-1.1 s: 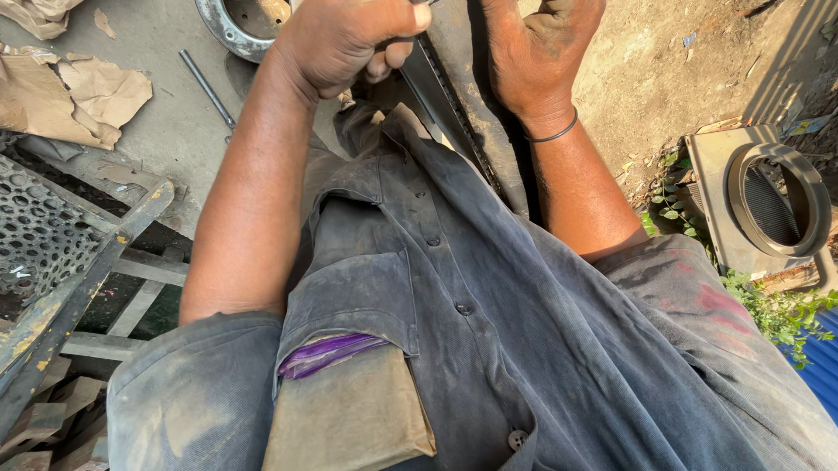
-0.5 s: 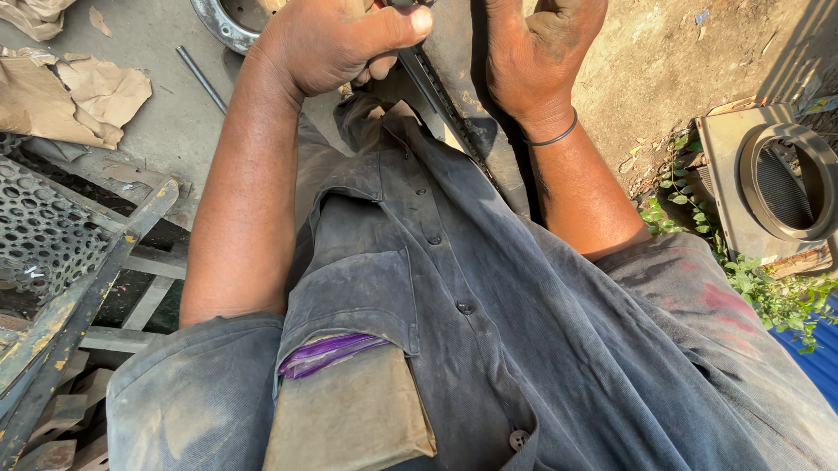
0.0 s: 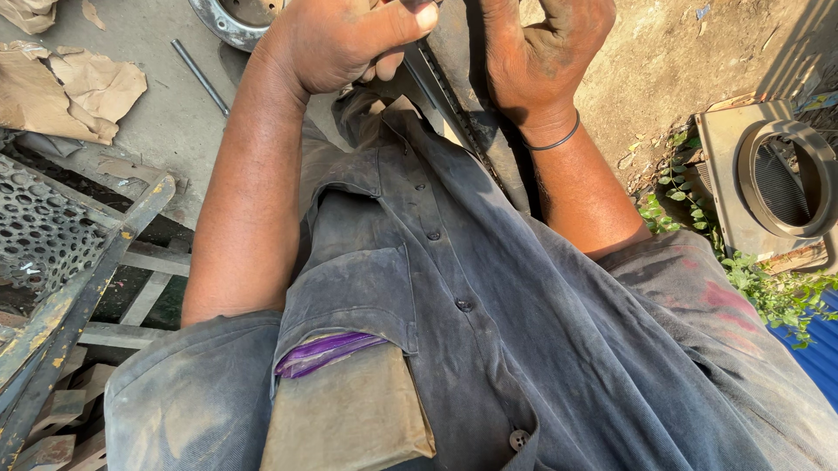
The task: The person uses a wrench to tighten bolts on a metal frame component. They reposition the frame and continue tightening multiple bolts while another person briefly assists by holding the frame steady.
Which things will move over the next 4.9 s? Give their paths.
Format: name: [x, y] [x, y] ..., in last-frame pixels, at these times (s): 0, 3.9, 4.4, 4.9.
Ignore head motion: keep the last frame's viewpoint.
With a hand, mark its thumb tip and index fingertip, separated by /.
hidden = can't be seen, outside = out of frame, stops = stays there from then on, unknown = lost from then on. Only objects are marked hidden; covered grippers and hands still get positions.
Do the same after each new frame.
radiator with black tank and metal bracket: [469, 98] [459, 108] [463, 109] [466, 119]
left hand: [419, 18]/[412, 40] [426, 15]/[403, 57] [428, 18]/[414, 44] [428, 17]/[421, 34]

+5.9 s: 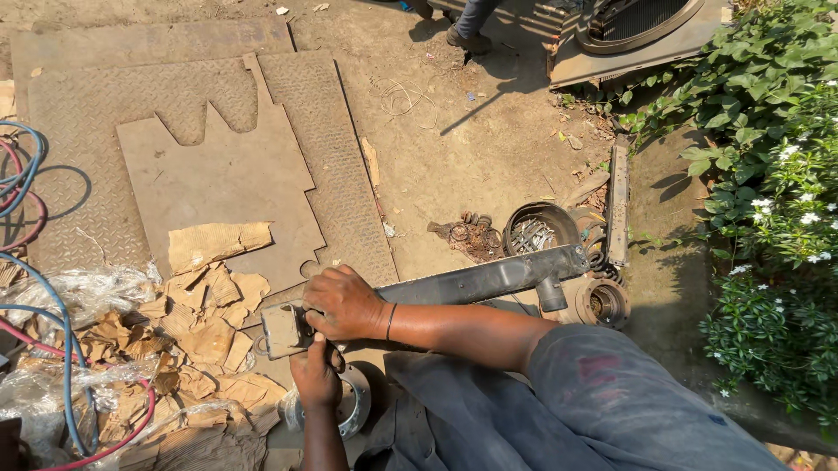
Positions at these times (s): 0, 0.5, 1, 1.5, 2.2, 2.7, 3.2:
radiator with black tank and metal bracket: [439, 290] [440, 289] [422, 303] [423, 302] [417, 293] [421, 292] [412, 299]
left hand: [319, 335]/[328, 350] [317, 347]/[323, 348] [314, 339]/[321, 353] [315, 329]/[321, 343] [288, 336]/[302, 330] [283, 337]/[303, 327] [284, 335]/[289, 321]
right hand: [310, 320]/[310, 305] [311, 333]/[315, 322] [309, 329]/[309, 317] [324, 306]/[325, 291] [299, 327]/[297, 315] [297, 325]/[302, 309] [299, 328]/[298, 316]

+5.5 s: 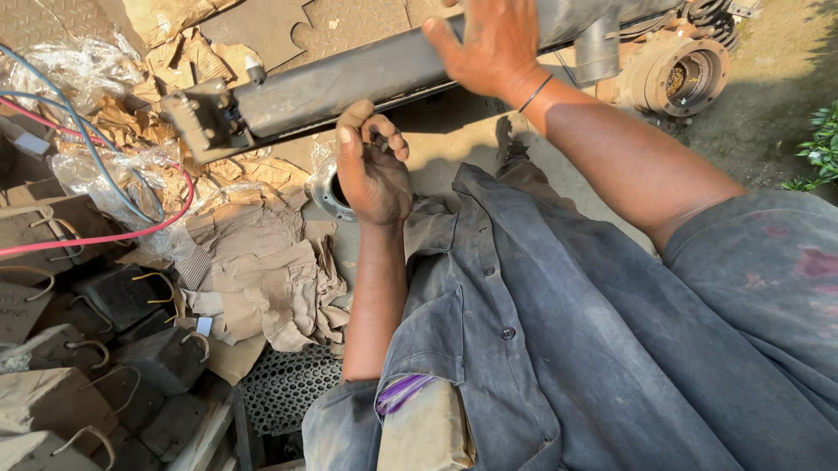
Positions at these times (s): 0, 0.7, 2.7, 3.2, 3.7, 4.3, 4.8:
radiator with black tank and metal bracket: [386, 72] [401, 104] hidden hidden [398, 168] [390, 187] [412, 190]
silver ring wrench: hidden hidden hidden [665, 119] [688, 91] [578, 67] [338, 126]
left hand: [338, 134]/[361, 108] [303, 105]/[280, 70] unknown
right hand: [414, 44]/[428, 10] [317, 113]/[322, 99] unknown

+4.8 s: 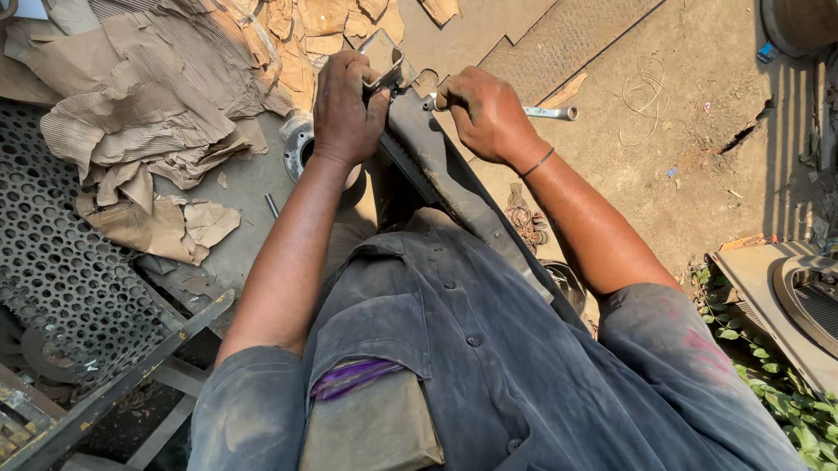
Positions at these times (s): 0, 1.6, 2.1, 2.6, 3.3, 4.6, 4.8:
radiator with black tank and metal bracket: [452, 190] [465, 173] [460, 173] [462, 179] [439, 136] [478, 172] [483, 176]
silver ring wrench: [511, 110] hidden hidden [486, 63] [449, 129] [486, 27] [491, 87]
left hand: [383, 96]/[369, 79] [421, 96]/[394, 96] [418, 97]/[391, 101] [415, 100]/[390, 107] [418, 77]/[394, 79] [418, 81]/[390, 87] [418, 86]/[391, 90]

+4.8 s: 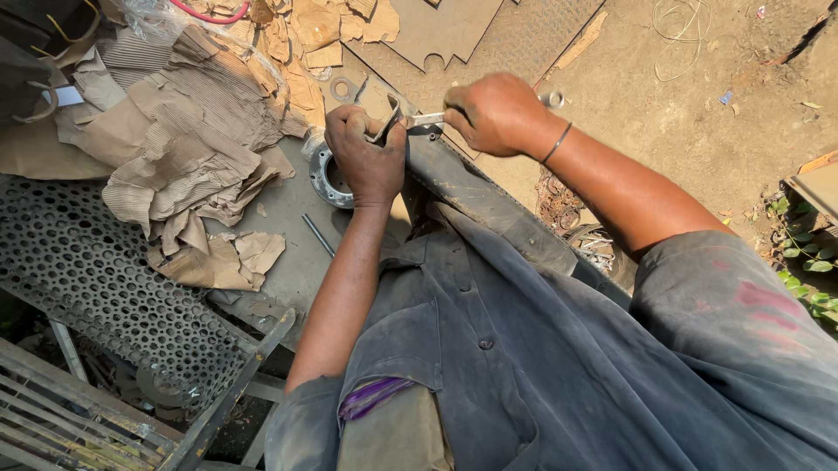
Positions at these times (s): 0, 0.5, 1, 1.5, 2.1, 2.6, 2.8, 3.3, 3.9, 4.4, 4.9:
radiator with black tank and metal bracket: [484, 203] [492, 213] [468, 221] [496, 226] [507, 213] [497, 204] [496, 209] [505, 206] [502, 214] [486, 222] [484, 222]
silver ring wrench: [478, 111] [488, 120] [455, 170] [460, 164] [478, 119] [488, 118] [485, 115] [487, 94] [489, 115] [458, 164] [459, 164]
right hand: [443, 123]/[451, 110] [460, 119]/[473, 121] [441, 161]/[447, 165] [451, 162]/[441, 142] [447, 121]/[451, 116] [439, 116]/[449, 114] [439, 116]/[442, 112] [441, 111]/[452, 106] [441, 120]/[460, 121] [434, 163]/[438, 147] [431, 165]/[441, 142]

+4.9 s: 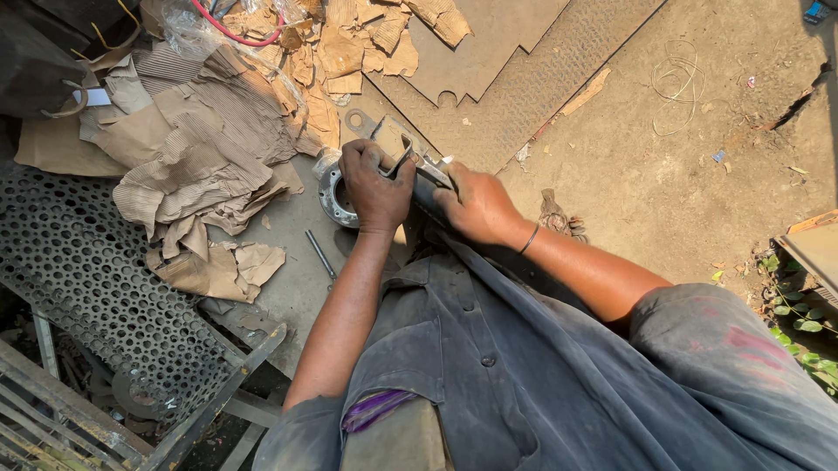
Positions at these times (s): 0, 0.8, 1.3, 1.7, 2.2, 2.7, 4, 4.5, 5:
radiator with black tank and metal bracket: [478, 249] [476, 257] [501, 236] [501, 248] [465, 256] [492, 238] [482, 240] [478, 241] [476, 234]
silver ring wrench: [458, 192] [457, 197] [490, 123] [478, 179] [457, 199] [482, 125] [481, 154] [478, 185] [432, 157]
left hand: [412, 160]/[385, 168] [414, 166]/[387, 174] [413, 162]/[390, 170] [418, 162]/[388, 177] [413, 165]/[385, 176] [412, 169]/[387, 180] [407, 170]/[400, 155] stops
right hand: [432, 191]/[443, 171] [438, 204]/[442, 180] [439, 139]/[450, 135] [445, 167]/[455, 170] [432, 210]/[445, 186] [434, 152]/[451, 141] [437, 179]/[451, 167] [446, 180]/[457, 183] [424, 155]/[438, 145]

